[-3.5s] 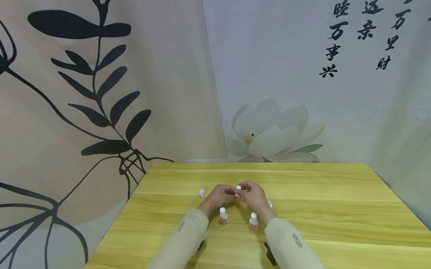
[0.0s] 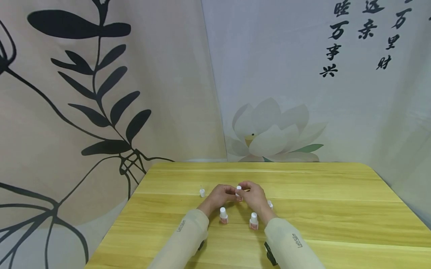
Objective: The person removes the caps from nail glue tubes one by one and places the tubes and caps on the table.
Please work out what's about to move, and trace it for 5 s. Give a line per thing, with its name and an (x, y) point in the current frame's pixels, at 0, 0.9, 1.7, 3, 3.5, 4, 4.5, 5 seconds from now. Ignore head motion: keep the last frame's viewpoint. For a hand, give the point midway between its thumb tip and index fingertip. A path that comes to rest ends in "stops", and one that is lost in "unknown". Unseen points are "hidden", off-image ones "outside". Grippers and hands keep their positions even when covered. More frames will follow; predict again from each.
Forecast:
white nail glue cap with brush: (239, 189) (239, 186) (242, 183) (245, 182) stops
right hand: (234, 188) (234, 185) (236, 183) (239, 183) (240, 182) stops

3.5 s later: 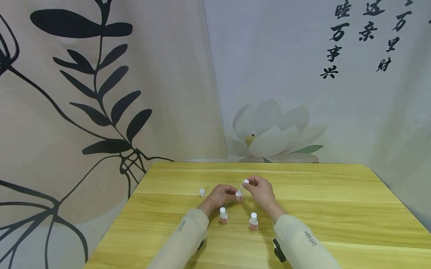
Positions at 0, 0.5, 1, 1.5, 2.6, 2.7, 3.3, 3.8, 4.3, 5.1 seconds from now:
right hand: (240, 183) (241, 182) (242, 182) (242, 182) (247, 179) stops

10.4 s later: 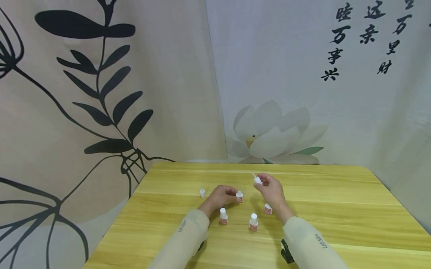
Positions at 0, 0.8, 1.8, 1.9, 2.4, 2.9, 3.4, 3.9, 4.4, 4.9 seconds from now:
white nail glue cap with brush: (258, 181) (258, 179) (268, 176) (269, 176) (271, 179) (272, 184) (273, 189) (272, 192) stops
right hand: (252, 180) (253, 178) (262, 176) (263, 177) (265, 180) (266, 185) (267, 191) (266, 194) stops

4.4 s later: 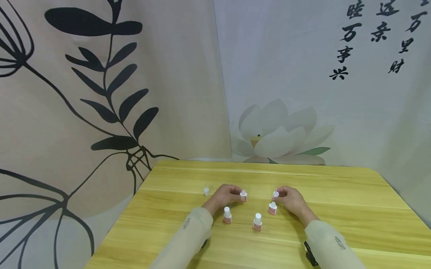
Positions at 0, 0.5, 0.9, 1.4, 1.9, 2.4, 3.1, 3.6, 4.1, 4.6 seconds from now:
left hand: (240, 197) (240, 197) (241, 197) (240, 197) (241, 197) (240, 197) (234, 179) (237, 175) (243, 187) (250, 205)
right hand: (270, 196) (270, 197) (270, 197) (270, 197) (271, 197) (271, 197) (281, 192) (286, 187) (277, 196) (267, 206)

